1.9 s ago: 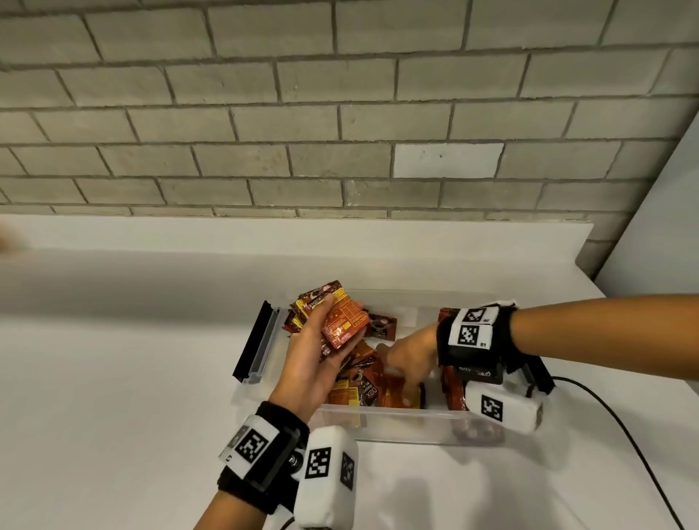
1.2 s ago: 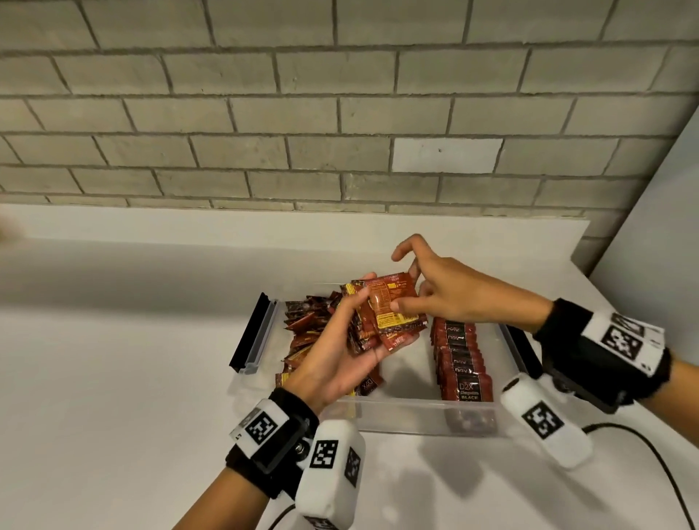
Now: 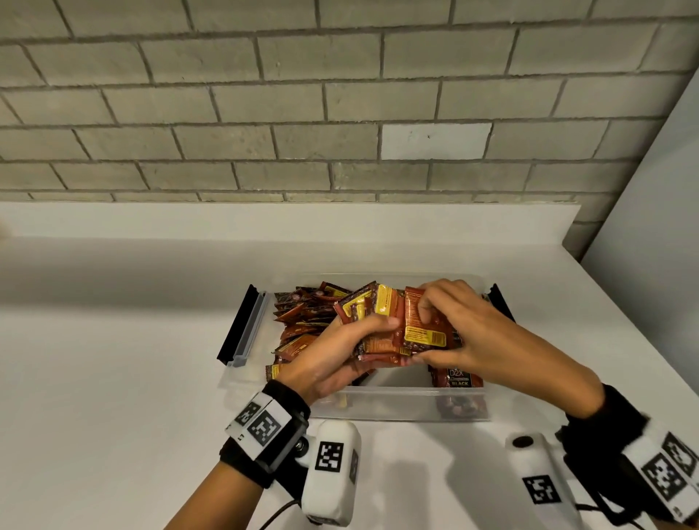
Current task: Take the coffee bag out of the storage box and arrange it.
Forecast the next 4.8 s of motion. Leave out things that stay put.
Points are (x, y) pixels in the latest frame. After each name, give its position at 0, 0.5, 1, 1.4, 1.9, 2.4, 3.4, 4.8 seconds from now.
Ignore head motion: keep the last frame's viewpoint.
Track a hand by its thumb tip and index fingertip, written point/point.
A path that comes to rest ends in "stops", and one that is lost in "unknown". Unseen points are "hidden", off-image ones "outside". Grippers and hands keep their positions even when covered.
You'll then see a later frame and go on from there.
bunch of red-orange coffee sachets: (388, 321) (389, 329) (395, 347) (382, 322) (386, 309) (389, 310) (405, 344) (377, 300)
left hand: (400, 326)/(407, 310) (404, 327)/(405, 318) (410, 346)/(415, 332) (384, 307)/(390, 304) (380, 291)/(400, 286) (378, 290)/(401, 282) (430, 338)/(442, 337) (402, 302)/(401, 290)
right hand: (411, 357)/(423, 325) (444, 354)/(425, 313) (444, 380)/(418, 347) (415, 347)/(430, 308) (393, 326)/(422, 297) (389, 337)/(407, 261) (410, 378)/(365, 297) (432, 285)/(427, 286)

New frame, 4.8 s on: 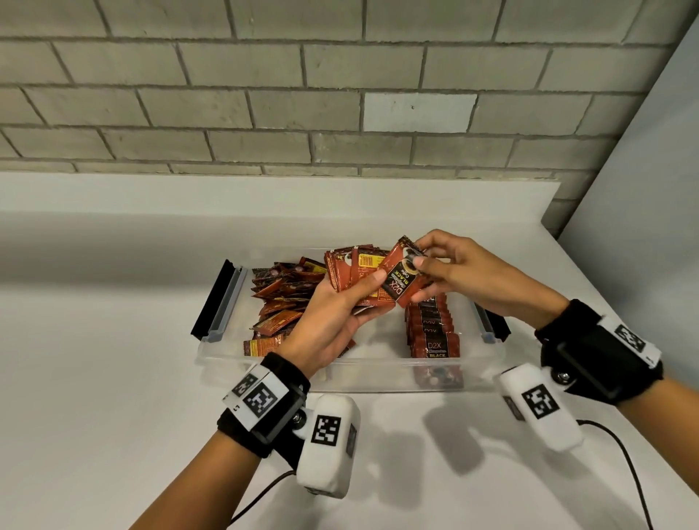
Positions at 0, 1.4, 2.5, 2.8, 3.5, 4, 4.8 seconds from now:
bunch of red-orange coffee sachets: (356, 273) (305, 269) (295, 268) (295, 268) (318, 267) (325, 269) (320, 267)
red and black coffee sachet: (402, 271) (385, 277) (381, 287) (384, 285) (383, 283) (383, 283) hidden
red and black coffee sachet: hidden hidden hidden hidden hidden (352, 235) (374, 275)
left hand: (382, 275)/(380, 264) (337, 269)/(318, 260) (323, 265)/(300, 259) (325, 264)/(302, 260) (344, 269)/(337, 258) (341, 253)/(352, 256) (354, 265)/(349, 258)
right hand: (411, 258)/(407, 259) (391, 253)/(387, 254) (398, 264)/(394, 272) (405, 259)/(404, 264) (358, 229)/(358, 234) (370, 231)/(375, 223) (374, 250)/(371, 252)

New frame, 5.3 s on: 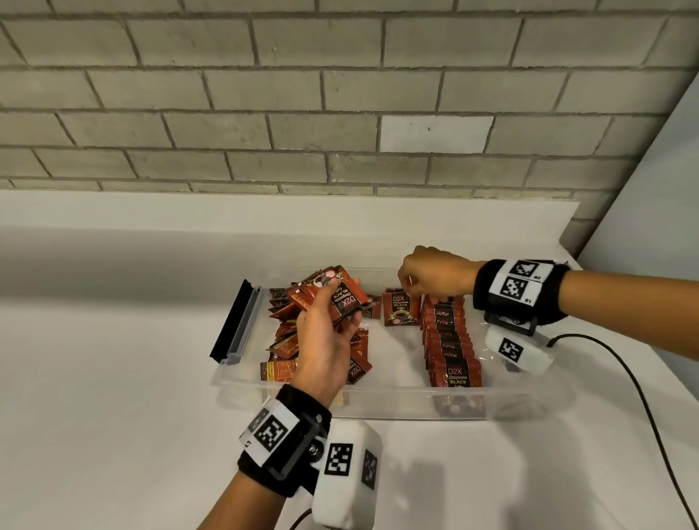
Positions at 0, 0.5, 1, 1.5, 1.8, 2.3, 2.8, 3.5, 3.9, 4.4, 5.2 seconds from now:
bunch of red-orange coffee sachets: (328, 293) (331, 292) (333, 296) (333, 295) (344, 292) (340, 295) (335, 296) (328, 299) (328, 300) (334, 298) (331, 303)
red and black coffee sachet: (342, 293) (350, 290) (352, 277) (403, 288) (402, 310) (402, 310) (402, 310) hidden hidden hidden hidden
red and black coffee sachet: hidden hidden hidden (346, 296) (361, 293) (358, 297) (379, 298) (399, 307) (401, 310) (403, 321) (403, 321)
red and black coffee sachet: hidden hidden hidden hidden hidden hidden hidden (342, 305) (345, 303) (356, 299) (393, 281)
left hand: (340, 282)/(346, 277) (350, 284)/(342, 277) (363, 288)/(368, 285) (358, 292)/(358, 286) (370, 293)/(362, 281) (350, 287)/(352, 282) (363, 291)/(360, 285) (348, 295)/(338, 285) (351, 300)/(341, 288) (351, 296)/(347, 291) (328, 282)/(326, 289)
right hand: (409, 288)/(414, 291) (403, 278)/(414, 276) (374, 291)/(374, 291) (412, 270)/(406, 268) (405, 289)/(401, 293) (408, 283)/(406, 284) (399, 321)/(379, 286) (406, 290)/(402, 287) (410, 294)/(408, 294) (408, 281)/(408, 275) (402, 273)/(401, 269)

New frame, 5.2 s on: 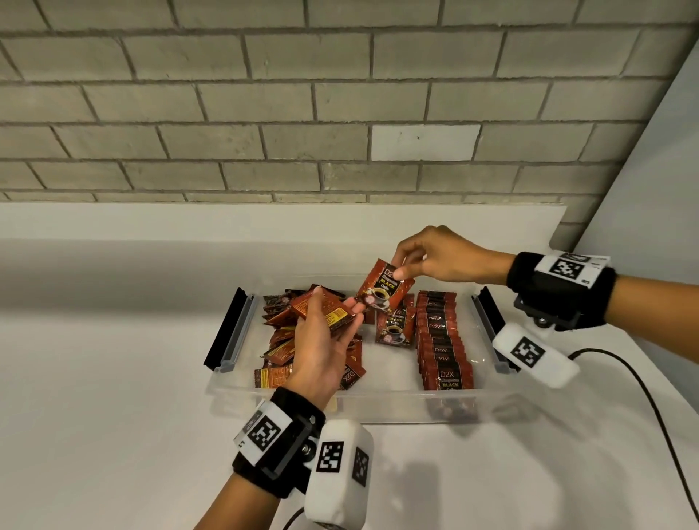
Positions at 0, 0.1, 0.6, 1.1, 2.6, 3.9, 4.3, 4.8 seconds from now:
bunch of red-orange coffee sachets: (324, 309) (325, 311) (322, 307) (335, 299) (325, 307) (341, 305) (327, 306) hidden
red and black coffee sachet: (384, 286) (386, 297) (395, 323) (396, 327) hidden hidden hidden hidden
red and black coffee sachet: hidden hidden (326, 308) (344, 297) (396, 323) (398, 334) hidden hidden
red and black coffee sachet: hidden hidden hidden hidden (332, 305) (373, 299) (392, 325) (397, 330)
left hand: (320, 288)/(319, 296) (322, 291)/(318, 300) (325, 298)/(336, 291) (346, 294)/(334, 293) (330, 297)/(334, 292) (370, 303)/(359, 294) (340, 311)/(337, 295) (351, 309)/(345, 289)
right hand: (393, 278)/(392, 274) (394, 288)/(396, 284) (396, 313)/(399, 308) (394, 289)/(400, 284) (395, 304)/(392, 302) (385, 268)/(374, 271) (397, 303)/(395, 302) (405, 314)/(405, 312)

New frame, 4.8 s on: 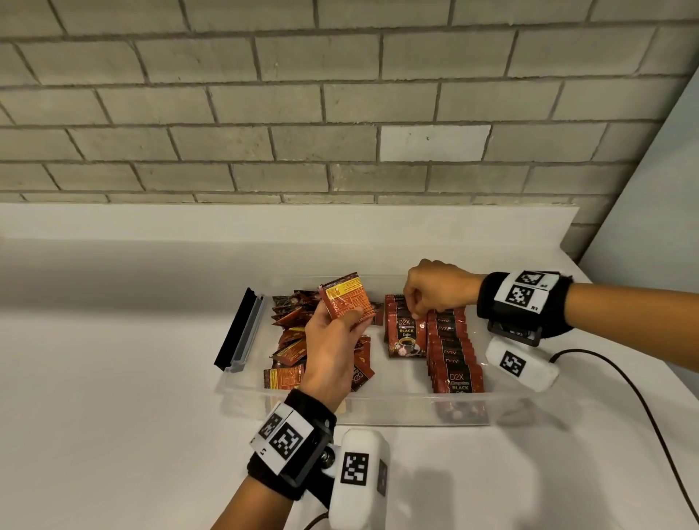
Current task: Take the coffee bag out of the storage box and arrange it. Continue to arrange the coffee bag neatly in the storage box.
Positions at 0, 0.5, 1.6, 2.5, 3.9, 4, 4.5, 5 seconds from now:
red and black coffee sachet: (347, 297) (368, 296) (404, 348) (399, 362) stops
bunch of red and black coffee sachets: hidden hidden (307, 307) (340, 320) (287, 253) (285, 250) (297, 279) (322, 269)
red and black coffee sachet: (371, 314) (371, 314) (371, 314) hidden (340, 278) (334, 280) (316, 306) hidden
left hand: (361, 310)/(354, 290) (372, 308)/(365, 291) (346, 293)/(341, 282) (344, 313)/(364, 296) (269, 243)/(242, 230) (263, 242)/(235, 230) (276, 279)/(262, 266) (321, 283)/(322, 263)
right hand: (414, 316)/(414, 314) (388, 268)/(368, 262) (401, 330)/(402, 323) (432, 292)/(439, 293) (337, 267)/(332, 274) (336, 272)/(324, 269) (290, 294)/(286, 294) (323, 274)/(319, 233)

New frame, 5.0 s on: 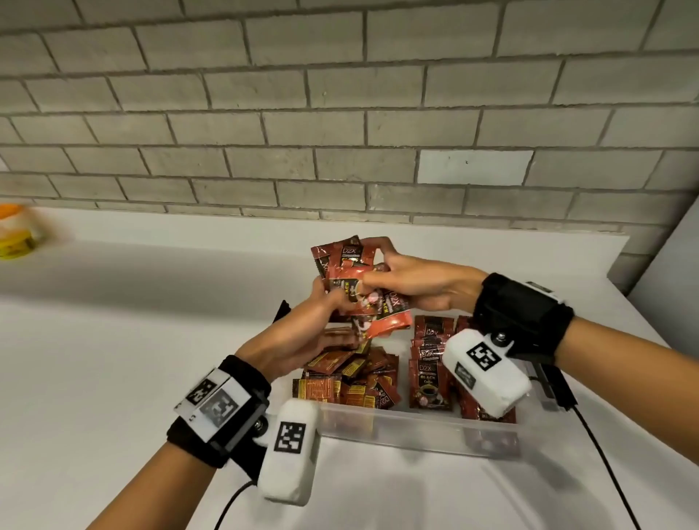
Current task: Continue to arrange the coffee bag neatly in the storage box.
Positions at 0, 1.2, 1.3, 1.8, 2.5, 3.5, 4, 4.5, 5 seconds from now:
bunch of red and black coffee sachets: (358, 286) (410, 351) (411, 346) (414, 343) (443, 373) (438, 356) (449, 354) (447, 345) (449, 359)
left hand: (357, 300)/(358, 281) (425, 367)/(449, 327) (421, 363)/(442, 327) (431, 361)/(450, 334) (441, 330)/(474, 338) (446, 330)/(458, 331) (467, 335)/(480, 334) (411, 290)/(477, 313) (456, 346)/(484, 348)
right hand: (358, 292)/(356, 251) (421, 364)/(376, 285) (420, 370)/(370, 269) (405, 367)/(423, 273) (445, 380)/(432, 292) (458, 376)/(466, 343) (466, 359)/(454, 304) (453, 346)/(471, 333) (439, 422)/(443, 346)

